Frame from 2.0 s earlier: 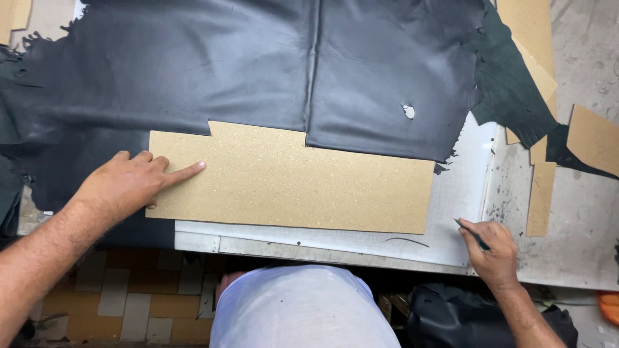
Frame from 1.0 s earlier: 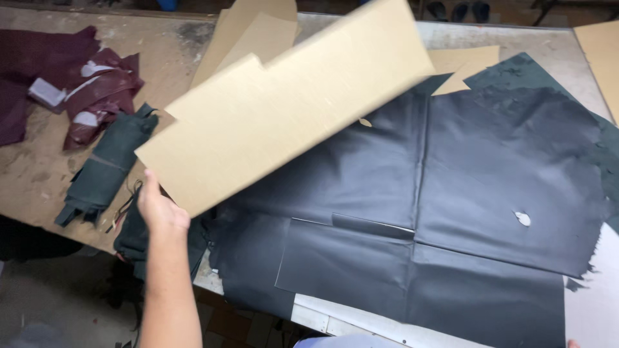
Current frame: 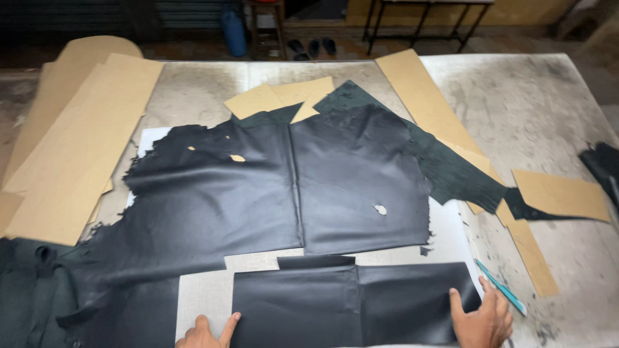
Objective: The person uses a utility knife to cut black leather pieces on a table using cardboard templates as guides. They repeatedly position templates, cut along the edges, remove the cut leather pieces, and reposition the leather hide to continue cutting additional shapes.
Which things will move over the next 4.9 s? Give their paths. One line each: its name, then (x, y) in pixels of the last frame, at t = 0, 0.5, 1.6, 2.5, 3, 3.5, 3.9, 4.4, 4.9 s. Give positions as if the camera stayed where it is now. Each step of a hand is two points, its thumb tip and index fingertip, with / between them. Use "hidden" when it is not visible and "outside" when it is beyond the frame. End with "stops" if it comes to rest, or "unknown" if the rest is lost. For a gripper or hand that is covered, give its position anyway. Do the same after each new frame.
large black leather hide: (271, 193) (258, 197) (264, 193) (272, 192) stops
stepped black leather panel: (353, 304) (367, 318) stops
black leather panel with green suede back: hidden hidden (205, 76) outside (356, 274) (361, 287) (364, 292) (355, 307) (376, 308)
left hand: (238, 314)/(210, 334) (212, 264)/(202, 270) (204, 82)/(202, 77) outside (210, 274)/(214, 274) (237, 326)/(248, 311) (247, 327)/(254, 321) (346, 340)/(305, 326) outside/(249, 338)
right hand: (451, 289)/(479, 279) (371, 226)/(378, 213) (400, 250)/(414, 230) outside/(328, 320) (467, 266)/(449, 257) (464, 307)/(448, 295) (421, 327)/(419, 305) (356, 319)/(335, 305) (475, 304)/(483, 280)

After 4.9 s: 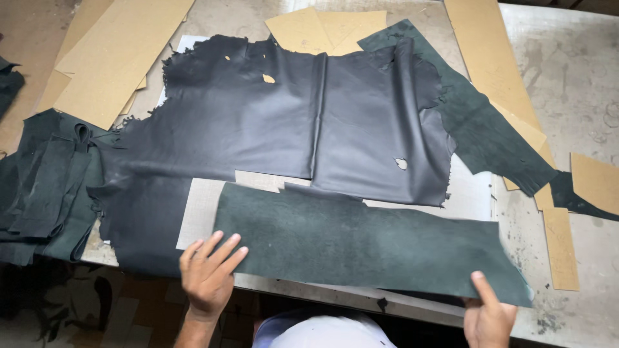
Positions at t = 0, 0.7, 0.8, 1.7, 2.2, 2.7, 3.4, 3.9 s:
large black leather hide: (290, 121) (290, 121) (290, 121) (290, 121) (290, 121) (290, 121) (279, 88) (292, 55)
black leather panel with green suede back: (368, 244) (353, 243) (352, 242) (406, 256) (90, 144) (6, 157) stops
left hand: (228, 252)/(243, 245) (246, 229)/(227, 226) (239, 225)/(222, 222) (364, 253)/(347, 233) (70, 180)/(33, 176) (99, 221)/(80, 226) (45, 48)/(51, 36) (13, 131)/(18, 123)
right hand: (477, 276)/(495, 258) (457, 283)/(492, 274) (455, 283)/(493, 272) (451, 272)/(485, 257) unknown

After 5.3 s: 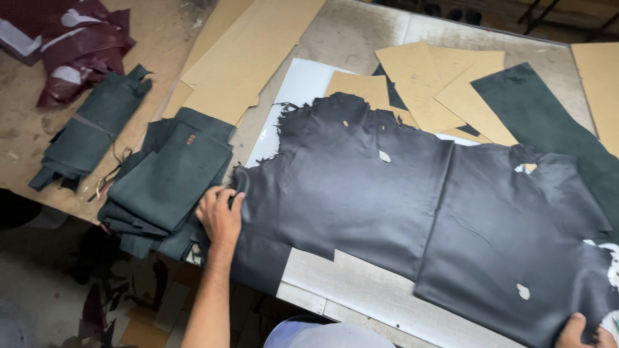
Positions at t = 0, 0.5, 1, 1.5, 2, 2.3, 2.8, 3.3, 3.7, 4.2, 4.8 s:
large black leather hide: (406, 208) (389, 215) (397, 220) (403, 225) stops
dark green leather panel with curved cutout: (561, 130) (561, 130) (561, 130) (561, 130) (561, 130) (561, 130) (561, 130) (615, 162) (582, 140) (567, 142) (581, 124)
cardboard template with curved cutout: (474, 104) (474, 104) (474, 104) (474, 104) (474, 104) (474, 104) (474, 104) (474, 104) (474, 104) (474, 104) (582, 135)
left hand: (241, 197)/(228, 195) (227, 213)/(215, 214) (298, 219)/(283, 201) outside/(568, 325) (333, 234)/(311, 203) (294, 228)/(272, 207) (287, 228)/(269, 213) stops
right hand: (574, 304)/(586, 312) (568, 317)/(580, 327) (559, 329)/(583, 325) (585, 342)/(598, 335) (562, 321)/(576, 319) (553, 316)/(576, 313) (603, 299)/(613, 287) (575, 183)/(600, 180) outside outside/(616, 216) outside

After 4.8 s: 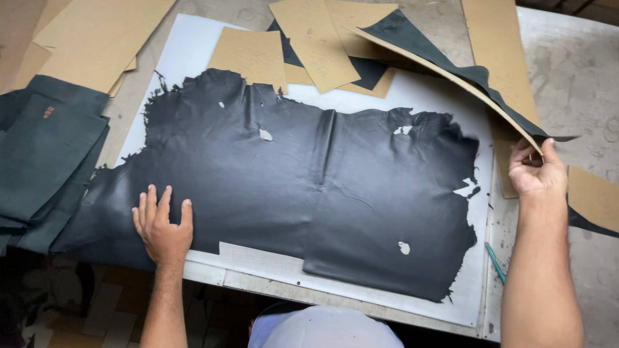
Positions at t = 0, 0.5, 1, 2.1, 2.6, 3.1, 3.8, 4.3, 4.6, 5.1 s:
dark green leather panel with curved cutout: (464, 75) (460, 98) stops
cardboard template with curved cutout: (455, 82) (379, 237) (321, 221) (324, 216) (312, 82) (353, 243) (368, 193) (361, 169) (358, 162) (408, 98)
left hand: (187, 203)/(170, 188) (191, 205)/(178, 191) (224, 256)/(202, 200) (216, 229)/(193, 197) (295, 192)/(301, 181) (283, 200)/(268, 154) (266, 190)/(240, 148) (264, 185)/(237, 147) (263, 186)/(236, 150) (258, 179)/(230, 144)
right hand: (551, 138)/(542, 138) (452, 268)/(457, 251) (443, 245)/(447, 235) (437, 226)/(426, 229) (346, 278)/(335, 263) (515, 256)/(462, 221) (459, 218)/(476, 209) (455, 197)/(478, 171) (453, 182)/(477, 153) (505, 146)/(532, 129)

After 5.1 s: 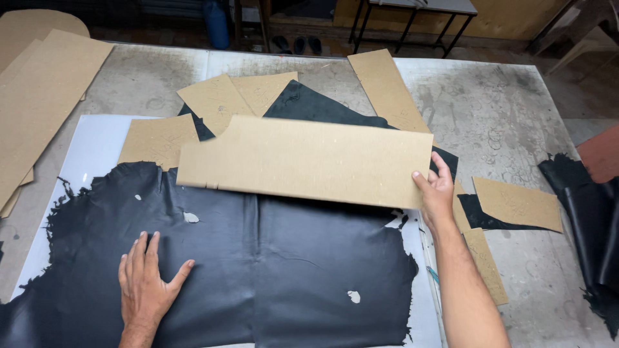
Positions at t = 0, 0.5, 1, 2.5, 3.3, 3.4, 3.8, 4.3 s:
cardboard template with curved cutout: (309, 162) (308, 140) stops
long tapered cardboard template with handwriting: (389, 92) (389, 92) (399, 129) (291, 293) (287, 284) (288, 282) (286, 276) (299, 255)
left hand: (192, 263)/(155, 234) (191, 262)/(163, 238) (190, 257)/(163, 237) (146, 326)/(127, 302) outside/(157, 317) outside/(145, 312) (155, 335)/(148, 318) (154, 323)/(125, 300)
right hand: (416, 176)/(432, 156) (433, 211)/(447, 211) (445, 179)/(438, 189) (414, 254)/(420, 235) (406, 257)/(409, 232) (407, 249)/(413, 232) (403, 243)/(406, 221) (421, 244)/(424, 209)

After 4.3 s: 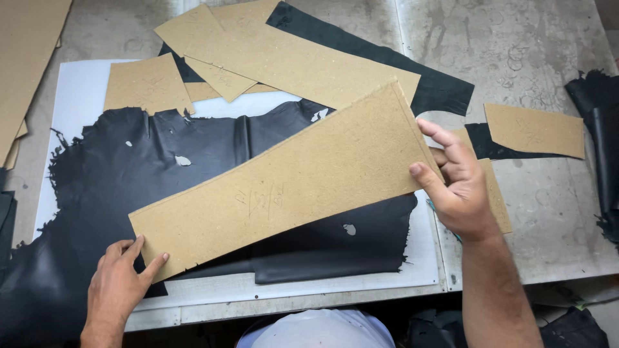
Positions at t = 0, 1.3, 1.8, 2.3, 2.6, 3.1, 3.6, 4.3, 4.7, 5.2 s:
teal utility knife: (434, 218) (434, 218) (434, 218) (434, 218) (434, 218) (434, 218) (434, 218) (363, 162) (74, 268) (73, 206)
long tapered cardboard template with handwriting: (290, 189) (263, 215) (275, 212) (300, 200) (300, 202) (294, 205) (266, 220) (282, 204) (277, 207) (277, 207)
left hand: (167, 259)/(138, 241) (183, 271)/(151, 251) (191, 273)/(158, 257) (160, 277)/(159, 261) (163, 277)/(161, 262) (161, 280)/(159, 266) (156, 287)/(153, 270) (231, 233)/(201, 213) (251, 233)/(217, 211) (251, 237)/(208, 209)
right hand: (414, 168)/(419, 131) (382, 207)/(386, 188) (387, 213)/(395, 192) (395, 203)/(404, 185) (393, 204)/(404, 186) (393, 209)/(400, 191) (393, 212)/(402, 189) (356, 150)/(353, 139) (171, 265)/(160, 271) (177, 204)/(158, 218)

